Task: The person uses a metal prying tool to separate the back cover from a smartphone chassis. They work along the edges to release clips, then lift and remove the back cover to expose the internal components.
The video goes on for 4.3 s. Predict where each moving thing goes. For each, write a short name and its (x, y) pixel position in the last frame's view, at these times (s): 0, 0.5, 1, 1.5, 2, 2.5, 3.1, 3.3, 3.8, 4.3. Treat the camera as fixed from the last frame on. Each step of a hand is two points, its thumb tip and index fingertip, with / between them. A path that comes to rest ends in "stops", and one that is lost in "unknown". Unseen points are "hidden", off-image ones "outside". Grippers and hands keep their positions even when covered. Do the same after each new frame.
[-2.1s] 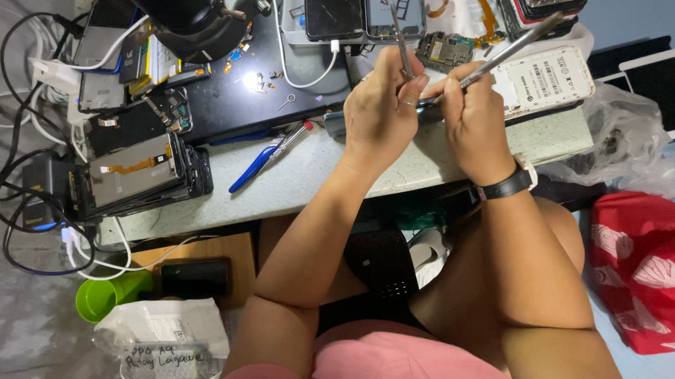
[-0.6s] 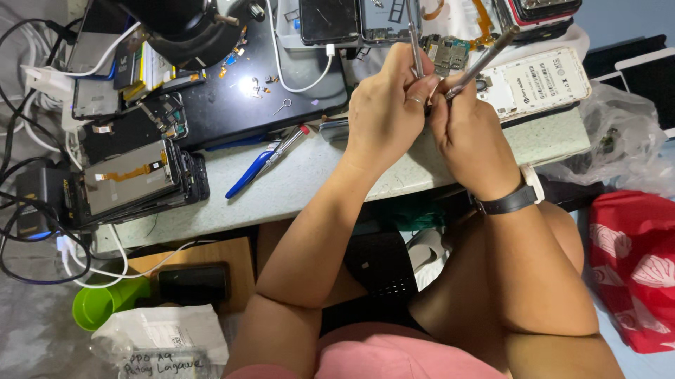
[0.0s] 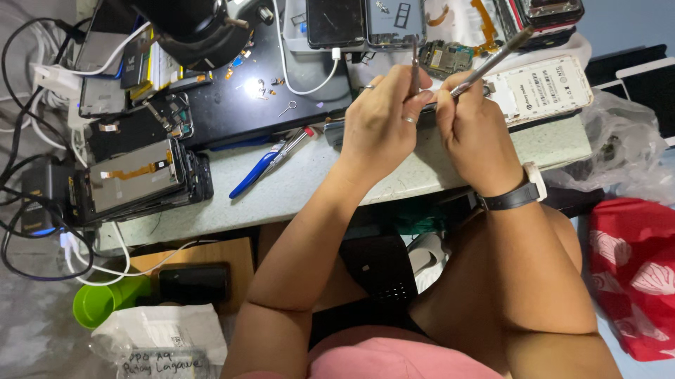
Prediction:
slim metal prying spatula: (416, 72) (368, 75) (372, 63) (373, 56) (373, 61) (375, 67) (327, 91) (328, 99) (345, 95) (359, 67)
metal prying tool with ribbed handle: (487, 65) (491, 64) (498, 55) (501, 59) (478, 89) (441, 110) (437, 95) (435, 94) (435, 91) (432, 88)
dark blue smartphone: (426, 116) (418, 117) (418, 117) (416, 118) (408, 122) (397, 128) (379, 131) stops
left hand: (427, 93)/(420, 85) (387, 97)/(379, 91) (389, 93)/(379, 81) (391, 88)/(379, 74) (389, 90)/(378, 80) (390, 95)/(379, 85) (356, 102)/(346, 97) (360, 109)/(348, 102) (369, 108)/(357, 102) (372, 97)/(364, 86)
right hand: (440, 95)/(449, 84) (443, 95)/(451, 83) (448, 86)/(454, 82) (453, 83)/(453, 89) (423, 104)/(422, 102) (399, 118)/(406, 114) (390, 112)/(396, 112) (387, 112)/(395, 111) stops

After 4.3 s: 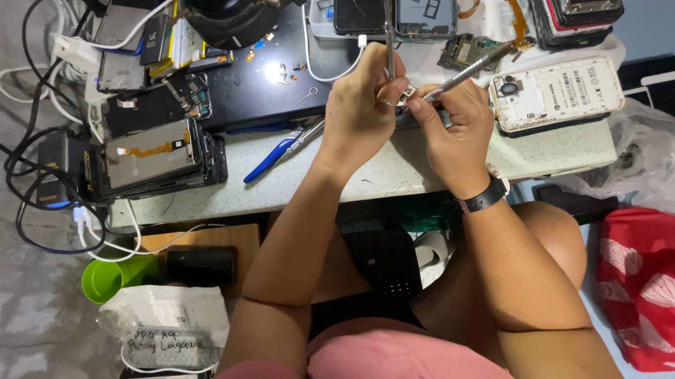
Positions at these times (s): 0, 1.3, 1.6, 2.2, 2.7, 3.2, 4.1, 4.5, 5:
slim metal prying spatula: (390, 48) (379, 86) (365, 77) (383, 72) (389, 52) (376, 63) (379, 52) (370, 54) (355, 75)
metal prying tool with ribbed handle: (464, 75) (458, 78) (459, 78) (463, 75) (463, 71) (447, 74) (453, 66) (428, 71) (441, 64)
left hand: (401, 81)/(394, 69) (397, 105)/(387, 104) (391, 93)/(381, 84) (400, 96)/(393, 90) (398, 81)/(392, 74) (396, 86)/(389, 78) (390, 78)/(387, 75) (390, 79)/(385, 71) (379, 92)/(372, 85)
right hand: (410, 100)/(419, 97) (404, 102)/(412, 103) (404, 101)/(411, 104) (410, 99)/(417, 102) (411, 99)/(416, 102) (406, 101)/(407, 103) (401, 101)/(407, 106) (396, 104)/(411, 110) (396, 97)/(404, 103)

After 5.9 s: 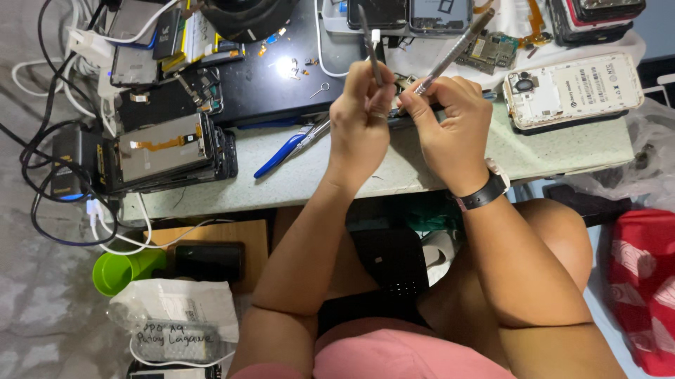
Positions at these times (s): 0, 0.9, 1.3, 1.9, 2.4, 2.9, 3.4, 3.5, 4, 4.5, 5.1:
slim metal prying spatula: (373, 57) (347, 86) (395, 90) (366, 63) (338, 104) (345, 80) (351, 57) (352, 52) (314, 92) (340, 92) (340, 60)
metal prying tool with ribbed handle: (449, 57) (451, 68) (450, 65) (445, 71) (444, 74) (440, 70) (433, 74) (434, 73) (429, 72) (431, 74) (429, 78)
dark blue smartphone: (406, 118) (400, 119) (434, 119) (431, 115) (427, 112) (424, 108) (420, 114) stops
left hand: (393, 79)/(386, 73) (377, 99)/(372, 91) (399, 106)/(392, 99) (380, 91)/(375, 87) (365, 112)/(360, 104) (379, 105)/(377, 96) (375, 88)/(366, 85) (374, 86)/(368, 83) (348, 101)/(340, 91) (364, 104)/(358, 95) (367, 86)/(358, 82)
right hand: (403, 93)/(412, 98) (395, 98)/(404, 97) (398, 100)/(407, 103) (395, 103)/(402, 103) (393, 104)/(403, 105) (392, 103)/(398, 99) (385, 106)/(396, 108) (386, 108)/(398, 109) (385, 106)/(393, 106) (384, 106)/(399, 105) (383, 107)/(400, 107)

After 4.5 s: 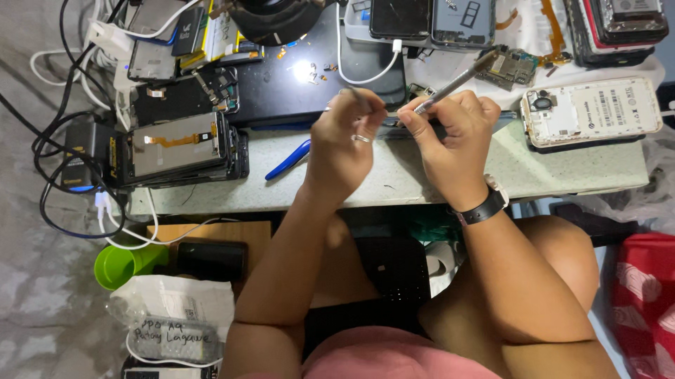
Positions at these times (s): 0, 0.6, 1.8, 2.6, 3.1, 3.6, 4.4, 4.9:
slim metal prying spatula: (359, 99) (360, 67) (336, 93) (342, 98) (332, 102) (347, 83) (332, 127) (347, 104)
left hand: (382, 112)/(376, 103) (385, 94)/(376, 89) (366, 107)/(361, 98) (370, 102)/(360, 102) (367, 116)/(357, 108) (376, 110)/(368, 102) (366, 127)/(357, 124) (375, 120)/(367, 114)

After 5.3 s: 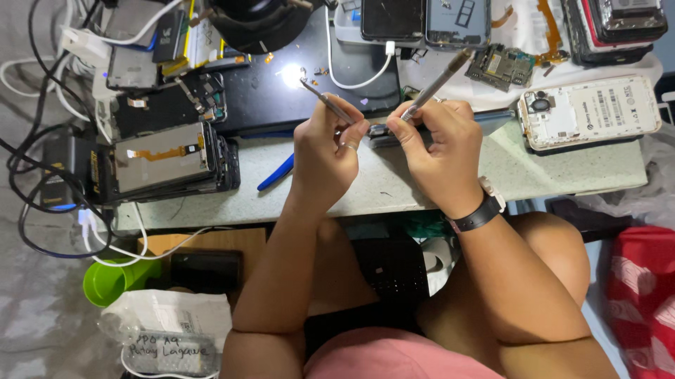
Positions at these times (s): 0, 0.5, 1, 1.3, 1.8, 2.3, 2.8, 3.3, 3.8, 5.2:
slim metal prying spatula: (334, 106) (324, 133) (365, 109) (480, 80) (535, 45) (540, 55) (448, 55) (437, 55) (457, 59) (537, 66)
metal prying tool with ribbed handle: (432, 87) (430, 86) (545, 81) (615, 93) (631, 88) (628, 103) (619, 103) (644, 83) (628, 90) (646, 97)
dark blue smartphone: (425, 128) (427, 129) (448, 118) (500, 124) (516, 123) (520, 134) (493, 126) (491, 126) (493, 123) (506, 132)
left hand: (363, 122)/(354, 116) (360, 130)/(350, 126) (407, 123)/(404, 112) (506, 94)/(505, 81) (544, 82)/(535, 77) (530, 96)/(536, 85) (486, 92)/(481, 79) (478, 90)/(472, 75) (486, 88)/(478, 77) (509, 107)/(516, 86)
right hand: (391, 122)/(396, 119) (390, 122)/(399, 123) (467, 112)/(461, 108) (562, 105)/(538, 103) (574, 103)/(545, 101) (554, 130)/(526, 125) (550, 120)/(525, 115) (575, 104)/(550, 93) (556, 104)/(539, 97) (555, 120)/(536, 104)

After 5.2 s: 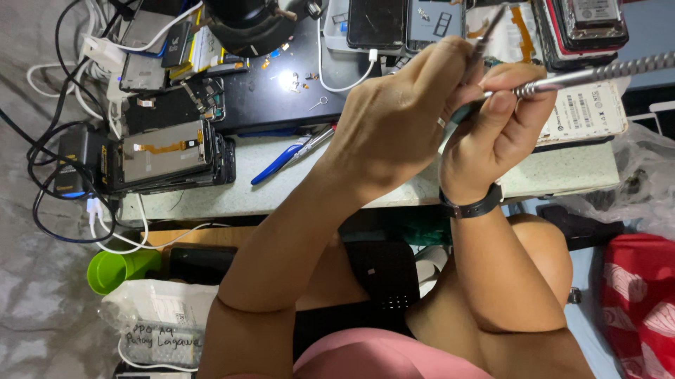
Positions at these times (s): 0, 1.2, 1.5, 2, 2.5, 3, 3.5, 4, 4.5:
slim metal prying spatula: (480, 48) (480, 38) (470, 33) (423, 98) (406, 93) (455, 92) (450, 52) (439, 45) (378, 104)
metal prying tool with ribbed handle: (585, 76) (596, 91) (590, 108) (592, 120) (585, 119) (582, 124) (584, 130) (568, 118) (566, 105)
dark blue smartphone: (464, 112) (473, 117) (470, 125) (464, 125) (463, 117) (468, 121) (468, 114) (457, 124) (440, 124)
left hand: (461, 87)/(462, 66) (466, 83)/(468, 78) (466, 85)/(467, 74) (451, 108)/(449, 99) (445, 106)/(443, 96) (443, 121)/(450, 102) (453, 98)/(458, 90) (450, 88)/(446, 79) (421, 109)/(421, 103)
right hand: (507, 99)/(496, 89) (511, 103)/(499, 101) (513, 115)/(501, 112) (505, 126)/(504, 110) (513, 123)/(509, 108) (510, 125)/(508, 110) (516, 129)/(509, 113) (490, 120)/(487, 107) (490, 112)/(490, 99)

